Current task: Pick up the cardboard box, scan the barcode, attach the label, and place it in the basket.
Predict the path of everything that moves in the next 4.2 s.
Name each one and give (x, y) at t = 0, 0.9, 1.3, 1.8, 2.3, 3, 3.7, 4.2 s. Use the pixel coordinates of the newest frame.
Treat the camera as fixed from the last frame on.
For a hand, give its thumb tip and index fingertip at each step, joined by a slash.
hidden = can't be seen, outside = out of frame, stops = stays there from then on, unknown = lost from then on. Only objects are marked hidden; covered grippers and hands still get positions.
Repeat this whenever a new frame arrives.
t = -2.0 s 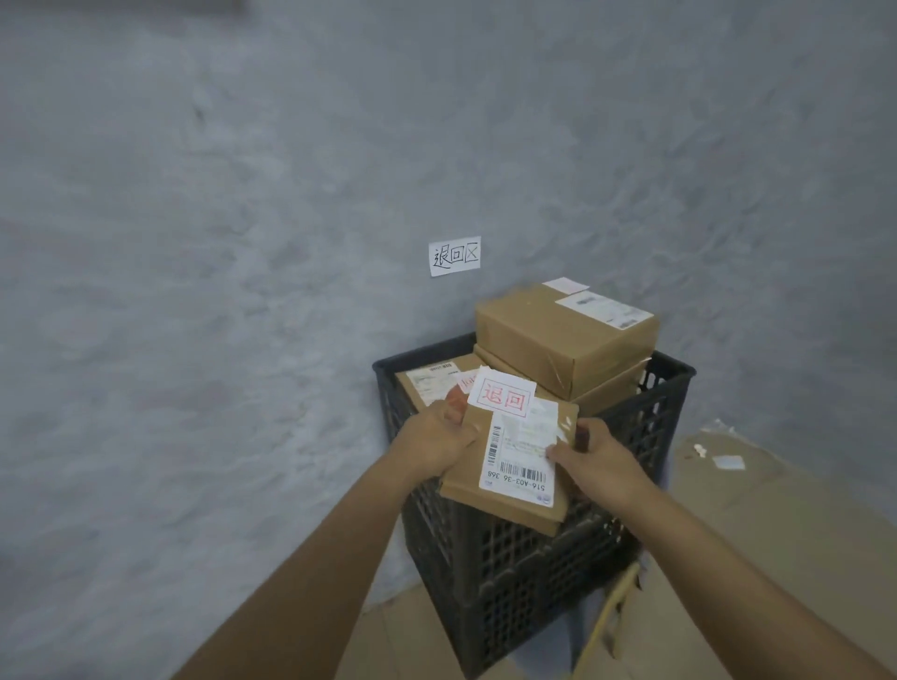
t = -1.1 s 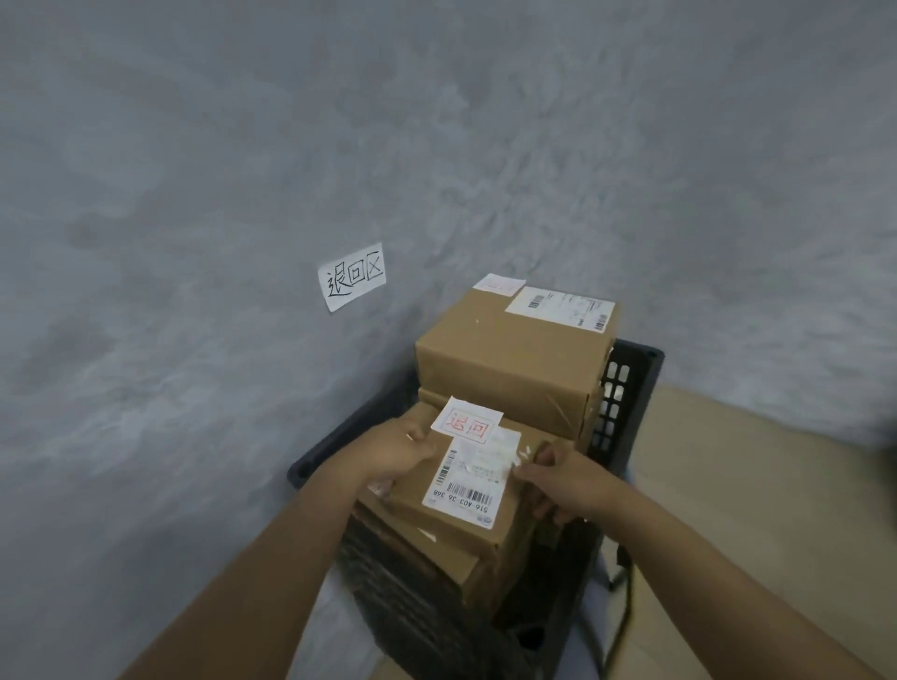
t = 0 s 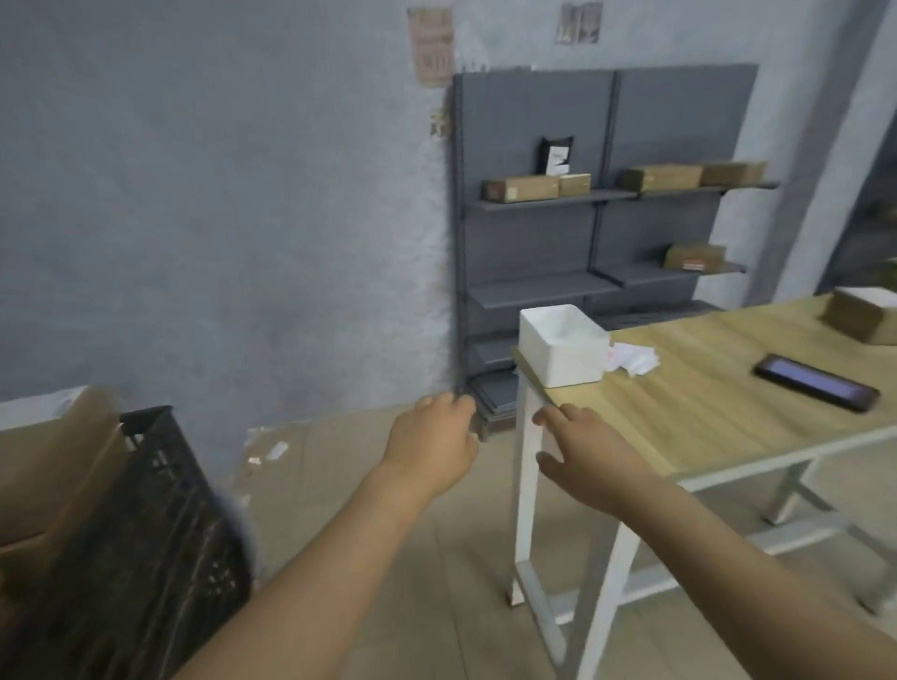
left hand: (471, 425)/(468, 401) (851, 363)/(849, 349) outside outside/(893, 315) (881, 294)/(867, 285) outside outside/(884, 275) outside/(888, 243)
right hand: (532, 445)/(532, 412) outside outside outside outside outside outside outside

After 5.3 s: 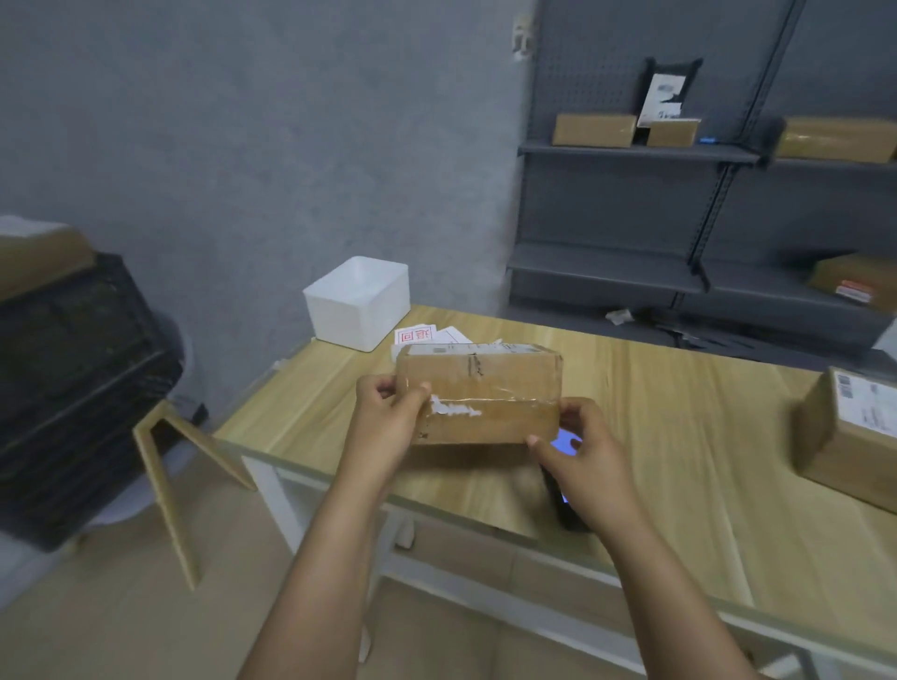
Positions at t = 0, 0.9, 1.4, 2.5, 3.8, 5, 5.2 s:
larger taped cardboard box: (479, 395) (459, 411) (464, 410) (436, 332) (439, 341) (467, 411) (467, 411)
black handheld barcode scanner: (565, 470) (568, 462) (573, 459) (558, 427) (569, 444) (587, 474) (587, 474)
left hand: (420, 374)/(403, 377) (424, 403)/(406, 415) (425, 398)/(418, 407) (411, 320)/(378, 294) (409, 322)/(373, 314) (394, 331)/(391, 343) (410, 347)/(392, 349)
right hand: (529, 437)/(546, 411) (540, 486)/(597, 441) (546, 478)/(596, 455) (542, 453)/(574, 397) (551, 461)/(585, 421) (489, 318)/(485, 319) (460, 312)/(459, 314)

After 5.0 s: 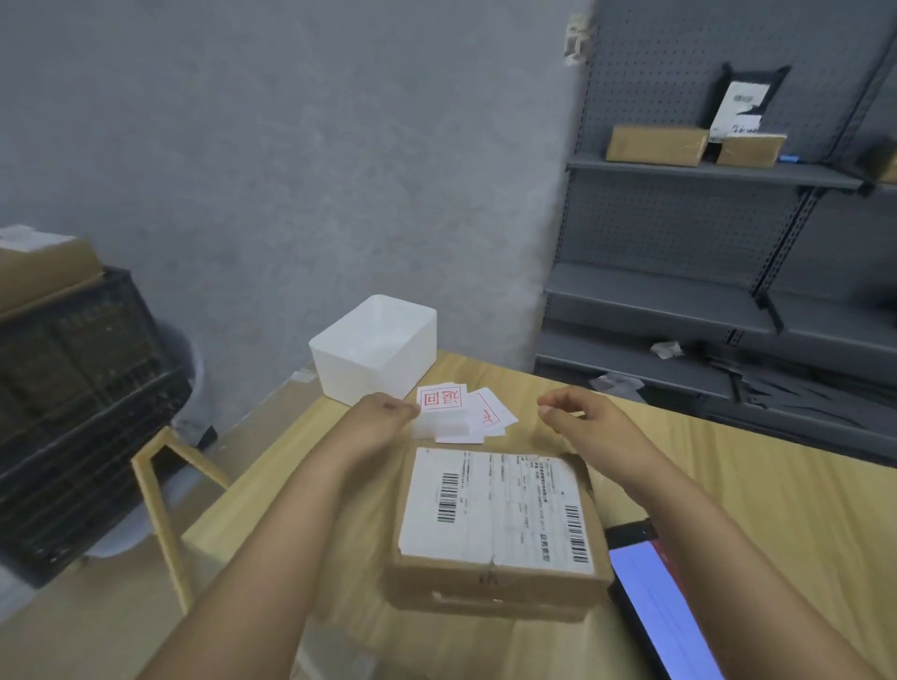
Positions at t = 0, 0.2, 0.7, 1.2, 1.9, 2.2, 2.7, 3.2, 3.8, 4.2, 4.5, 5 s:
white label with red stamp: (442, 398) (438, 397) (441, 384) (447, 377) (505, 362) (494, 354) (488, 330) (512, 418) (494, 466) stops
left hand: (416, 405)/(412, 421) (435, 418)/(413, 419) (432, 389)/(445, 372) (428, 373)/(459, 352) (353, 322)/(369, 311) (424, 318)/(415, 320) (484, 325)/(493, 331) (503, 401)/(505, 404) (486, 434)/(476, 424) (493, 442)/(484, 426) (502, 439)/(497, 414) (443, 443)/(451, 423)
right hand: (541, 404)/(535, 403) (502, 387)/(500, 386) (456, 380)/(453, 376) (458, 365)/(461, 373) (530, 349)/(522, 367) (519, 341)/(511, 353) (502, 333)/(498, 333) (530, 419)/(538, 451) (519, 467)/(541, 494) (511, 470)/(537, 490) (509, 458)/(528, 445) (553, 487)/(550, 456)

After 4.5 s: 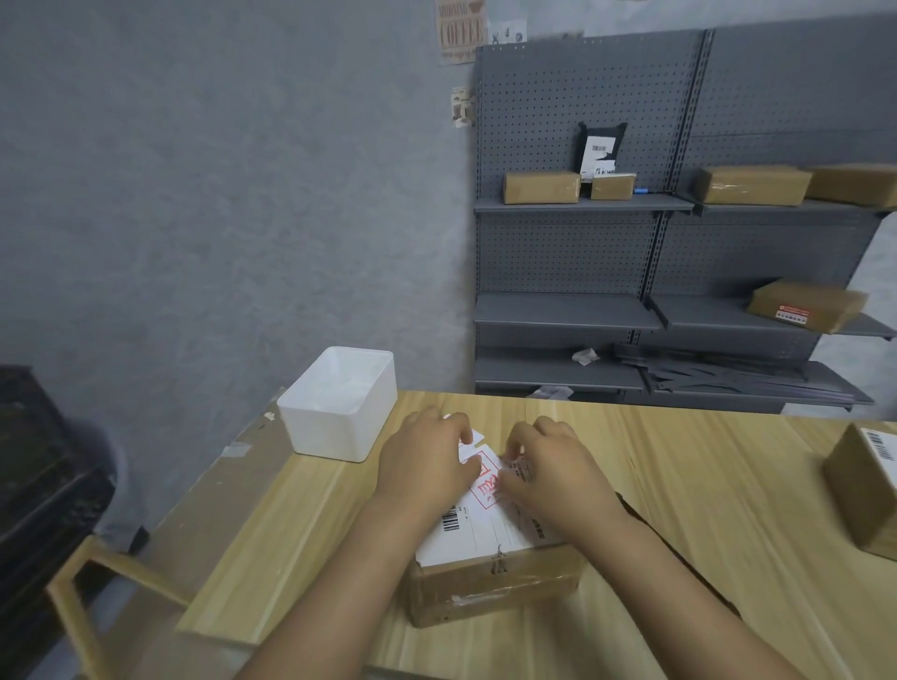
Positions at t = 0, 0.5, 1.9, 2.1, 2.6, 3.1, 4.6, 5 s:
larger taped cardboard box: (496, 547) (489, 537) outside outside outside outside outside hidden
white label with red stamp: (485, 478) (485, 479) outside outside outside outside outside hidden
left hand: (484, 449)/(474, 430) (432, 465)/(435, 447) outside outside outside outside outside (41, 463)/(83, 425)
right hand: (493, 464)/(506, 450) (533, 480)/(525, 456) outside outside outside outside outside (81, 505)/(126, 452)

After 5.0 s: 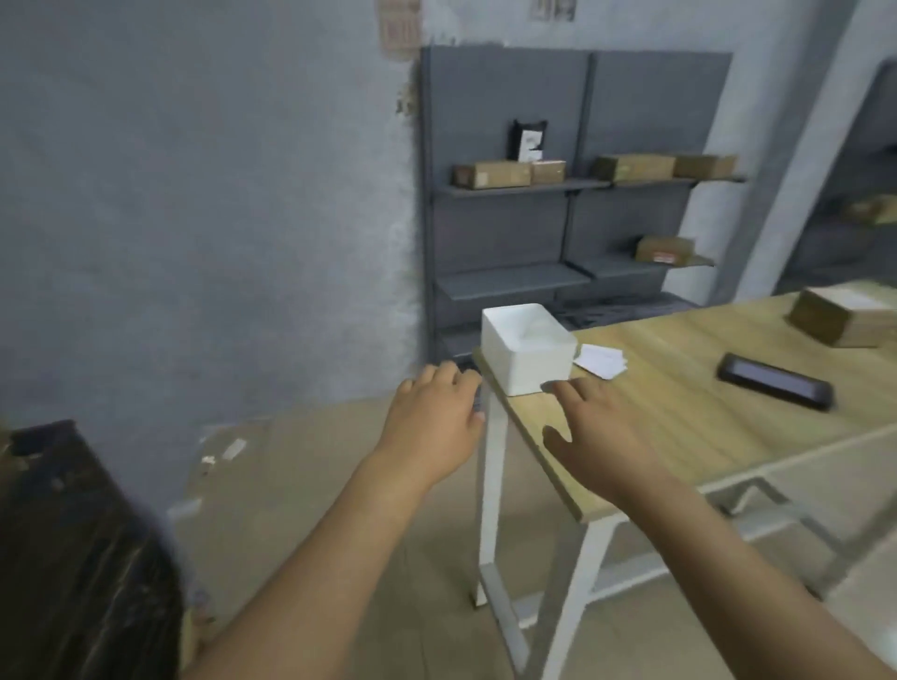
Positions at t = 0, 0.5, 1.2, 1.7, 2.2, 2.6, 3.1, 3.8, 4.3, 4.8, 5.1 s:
small cardboard box with shipping label: (841, 315) (841, 315) (841, 315) (841, 315) (831, 307) (767, 298) (723, 364) (716, 367) (671, 351) stops
black handheld barcode scanner: (775, 381) (775, 381) (775, 381) (775, 381) (775, 381) (775, 381) (775, 381) (761, 386) (761, 345) (779, 333) (776, 347)
left hand: (480, 406)/(478, 372) (756, 350)/(755, 326) (852, 325)/(840, 312) (842, 303)/(815, 304) (818, 292)/(796, 297) (769, 289)/(739, 289) (742, 358)/(691, 353) (751, 371)/(695, 352) (715, 361)/(653, 338) (715, 355)/(655, 327) (715, 356)/(650, 333)
right hand: (542, 422)/(541, 378) (815, 390)/(822, 360) outside (894, 312)/outside (858, 292)/(853, 294) (799, 288)/(791, 287) (765, 350)/(745, 343) (779, 398)/(766, 370) (800, 368)/(768, 317) (815, 352)/(790, 305) (815, 365)/(783, 318)

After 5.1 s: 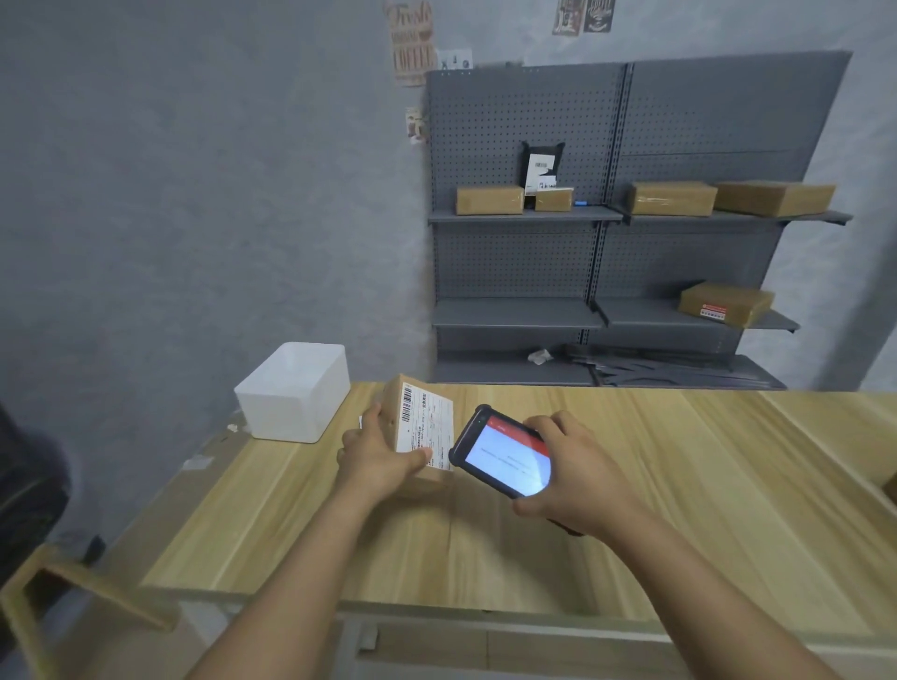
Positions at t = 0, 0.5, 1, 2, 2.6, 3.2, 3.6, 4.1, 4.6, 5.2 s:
small cardboard box with shipping label: (418, 430) (409, 448) (409, 492) (423, 485) stops
black handheld barcode scanner: (510, 460) (526, 500) (537, 519) (520, 509) stops
white label with red stamp: hidden hidden (386, 420) (381, 419) (379, 403) (405, 387) (405, 374) (424, 383) (395, 381) (378, 404)
left hand: (429, 450)/(375, 403) (416, 452)/(371, 423) (408, 478)/(402, 484) (380, 436)/(362, 403) (377, 400)/(363, 399) (390, 378)/(387, 400) (400, 376)/(396, 379) (414, 370)/(410, 365) (402, 387)/(395, 369) (375, 397)/(374, 383)
right hand: (511, 499)/(520, 423) (512, 531)/(538, 481) (494, 498)/(527, 465) (394, 414)/(400, 403) (392, 394)/(406, 404) (422, 376)/(430, 391) (427, 369)/(442, 386) (430, 385)/(426, 370) (416, 369)/(420, 384) (460, 368)/(456, 376)

